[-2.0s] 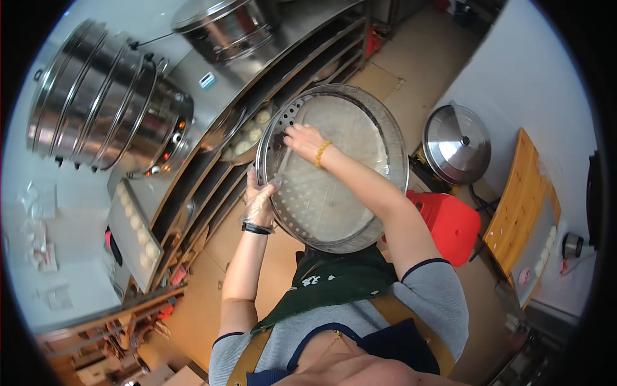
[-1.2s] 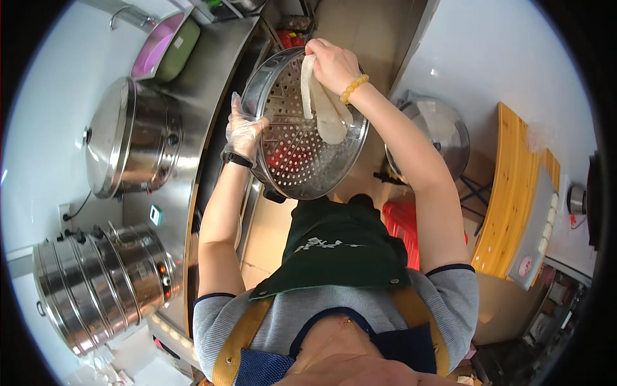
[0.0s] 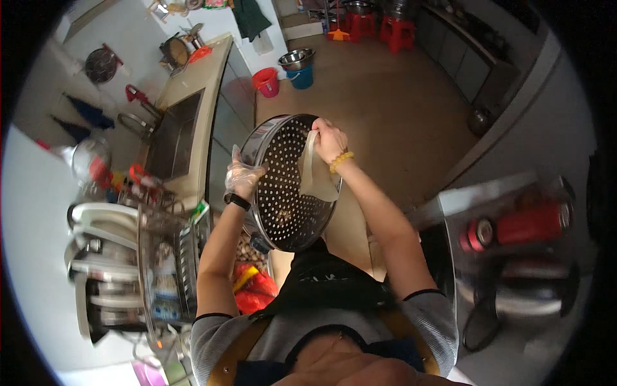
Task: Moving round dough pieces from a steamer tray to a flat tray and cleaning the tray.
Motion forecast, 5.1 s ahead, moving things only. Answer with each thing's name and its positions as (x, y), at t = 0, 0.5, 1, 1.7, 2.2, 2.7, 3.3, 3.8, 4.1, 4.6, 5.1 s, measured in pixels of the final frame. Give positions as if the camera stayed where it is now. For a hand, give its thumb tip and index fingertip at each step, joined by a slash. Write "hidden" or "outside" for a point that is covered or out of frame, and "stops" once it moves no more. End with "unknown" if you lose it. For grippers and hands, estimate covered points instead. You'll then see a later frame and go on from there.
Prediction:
perforated steel steamer tray: (291, 183) (316, 79) (334, 34) (353, 15) (360, 17) (361, 25) stops
round white steamer liner cloth: (315, 172) (348, 74) (397, 61) (415, 67) (406, 52) (388, 34) (390, 30) (383, 28) (381, 27) (377, 14) (370, 7)
left hand: (264, 169)/(238, 150) (303, 67)/(289, 54) (323, 25)/(312, 19) (350, 10)/(343, 5) (359, 14)/(353, 10) (358, 24)/(357, 19) (358, 26)/(356, 20) (360, 25)/(359, 20) (358, 22)/(355, 19) (377, 17)/(379, 17) (363, 12)/(365, 12)
right hand: (320, 133)/(316, 127) (370, 60)/(367, 56) (409, 49)/(409, 47) (430, 65)/(432, 67) (420, 54)/(421, 55) (398, 34)/(400, 33) (394, 28)/(395, 28) (390, 28)/(390, 27) (388, 27)/(388, 27) (381, 17)/(381, 17) (377, 6)/(377, 5)

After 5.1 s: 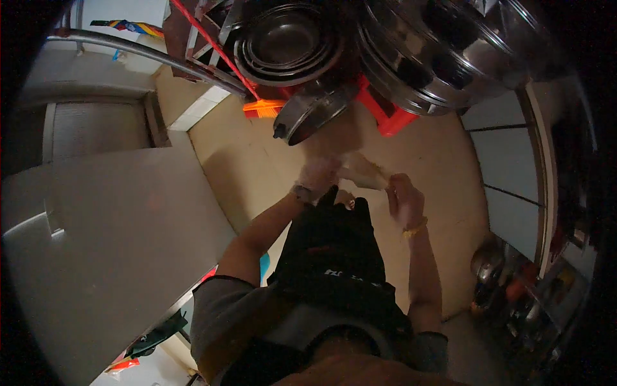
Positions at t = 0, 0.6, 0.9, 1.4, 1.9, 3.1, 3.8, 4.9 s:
round white steamer liner cloth: (362, 171) (311, 118) (287, 65) (334, 89) (334, 89) hidden hidden hidden
left hand: (337, 172)/(341, 164) (280, 104)/(282, 100) (227, 51)/(222, 51) (288, 163)/(286, 159) (369, 220)/(363, 208) (368, 361)/(372, 357) outside outside
right hand: (388, 189)/(391, 186) (347, 89)/(352, 79) (322, 84)/(330, 71) (335, 307)/(335, 307) (271, 290)/(268, 288) (279, 353)/(276, 349) (300, 381)/(298, 379) outside

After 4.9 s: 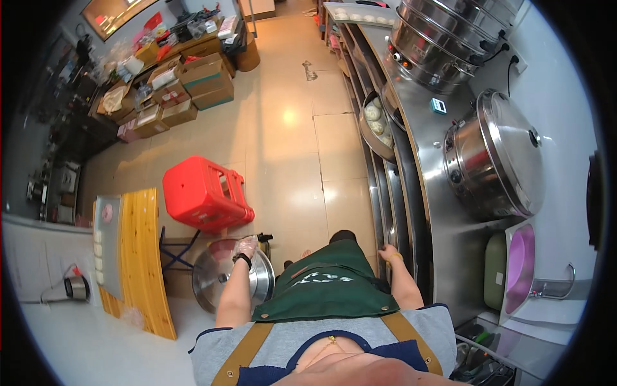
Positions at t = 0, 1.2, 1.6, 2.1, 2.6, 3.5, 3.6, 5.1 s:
steel steamer tray with white liner: (393, 104) (393, 104) (385, 103) (388, 123) (387, 129) (380, 123) (379, 124) (347, 188)
left hand: (256, 239)/(254, 241) (221, 123)/(220, 129) (245, 113)/(244, 118) (238, 109)/(234, 115) (243, 105)/(238, 110) (263, 99)/(259, 104) (264, 99)/(261, 104) (324, 117)/(316, 122)
right hand: (378, 252)/(383, 249) (363, 121)/(376, 119) (377, 112)/(389, 106) (388, 134)/(393, 140) (397, 150)/(397, 151) (361, 136)/(355, 142) (361, 135)/(357, 141) (284, 206)/(285, 211)

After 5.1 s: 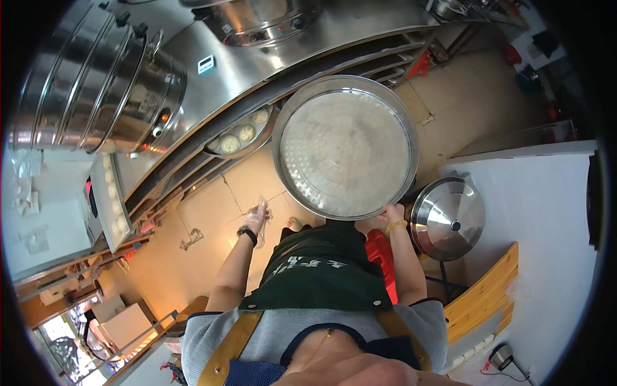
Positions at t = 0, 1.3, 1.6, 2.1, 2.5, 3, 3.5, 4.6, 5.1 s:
steel steamer tray with white liner: (345, 147) (387, 74) (390, 58) hidden hidden hidden hidden hidden hidden
steel steamer tray with a few buns: hidden hidden hidden hidden hidden (154, 192) (163, 195) (167, 201) (174, 195)
left hand: (262, 201)/(267, 208) (277, 191)/(277, 203) (292, 194)/(293, 210) (303, 253)/(314, 260) (301, 291)/(312, 288) (302, 292)/(306, 292) (248, 316)/(254, 316) (197, 317)/(202, 318) (192, 312)/(197, 315)
right hand: (383, 206)/(384, 203) (402, 118)/(402, 119) (395, 73)/(396, 75) (360, 113)/(359, 113) (301, 141)/(303, 143) (230, 182)/(232, 180) (179, 199)/(173, 181) (196, 209)/(200, 196) (196, 210)/(197, 210)

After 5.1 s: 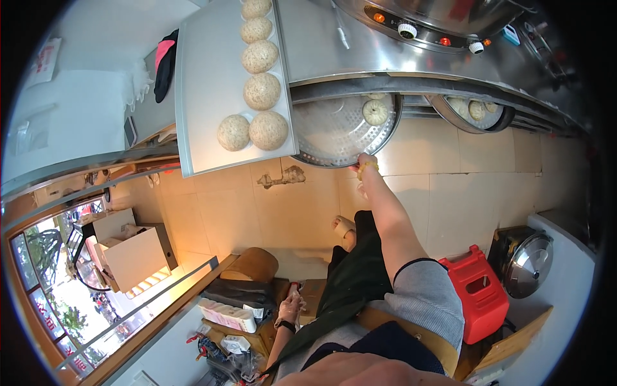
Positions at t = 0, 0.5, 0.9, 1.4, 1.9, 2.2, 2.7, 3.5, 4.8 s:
steel steamer tray with a few buns: (344, 124) (364, 123) (378, 126) stops
flat tray with seven round buns: (234, 87) (234, 87) (234, 87) (234, 81) (247, 84) (272, 100) (328, 179) (484, 356) (508, 356)
left hand: (298, 294)/(301, 297) (310, 297)/(314, 299) (323, 282)/(325, 283) (256, 231)/(259, 232) (219, 154)/(221, 161) (222, 162)/(225, 167) (274, 179)/(265, 179) (469, 282)/(460, 271) (506, 297)/(502, 286)
right hand: (359, 156)/(356, 156) (388, 141)/(390, 143) (350, 162)/(349, 166) (336, 111)/(326, 118) (354, 126)/(352, 139) (345, 142)/(343, 157) (381, 213)/(365, 220) (439, 351)/(434, 338) (475, 346)/(470, 340)

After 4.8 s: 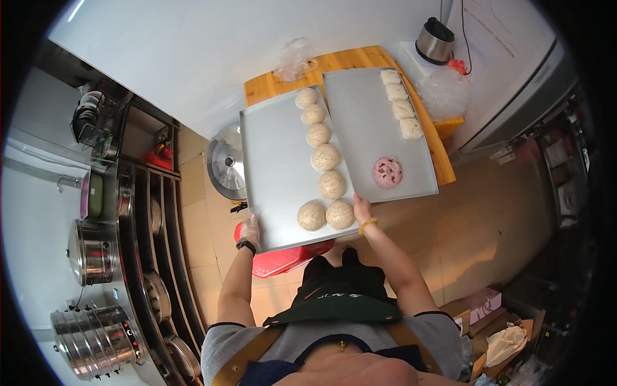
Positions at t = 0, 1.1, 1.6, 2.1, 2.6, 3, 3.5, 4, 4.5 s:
flat tray with seven round buns: (296, 169) (291, 154) (285, 164) (285, 164) (285, 164) (285, 164) hidden hidden hidden
left hand: (254, 214)/(251, 221) (256, 203)/(252, 208) (252, 208)/(245, 208) (302, 342)/(305, 347) (320, 370)/(328, 366) (348, 344)/(354, 344) (300, 368)/(304, 364) outside outside
right hand: (354, 192)/(352, 201) (390, 206)/(395, 209) (397, 211)/(401, 214) (383, 242)/(389, 242) (271, 272)/(274, 267) (254, 274)/(257, 268) (210, 309)/(211, 303) (230, 349)/(228, 342) (216, 357)/(218, 355)

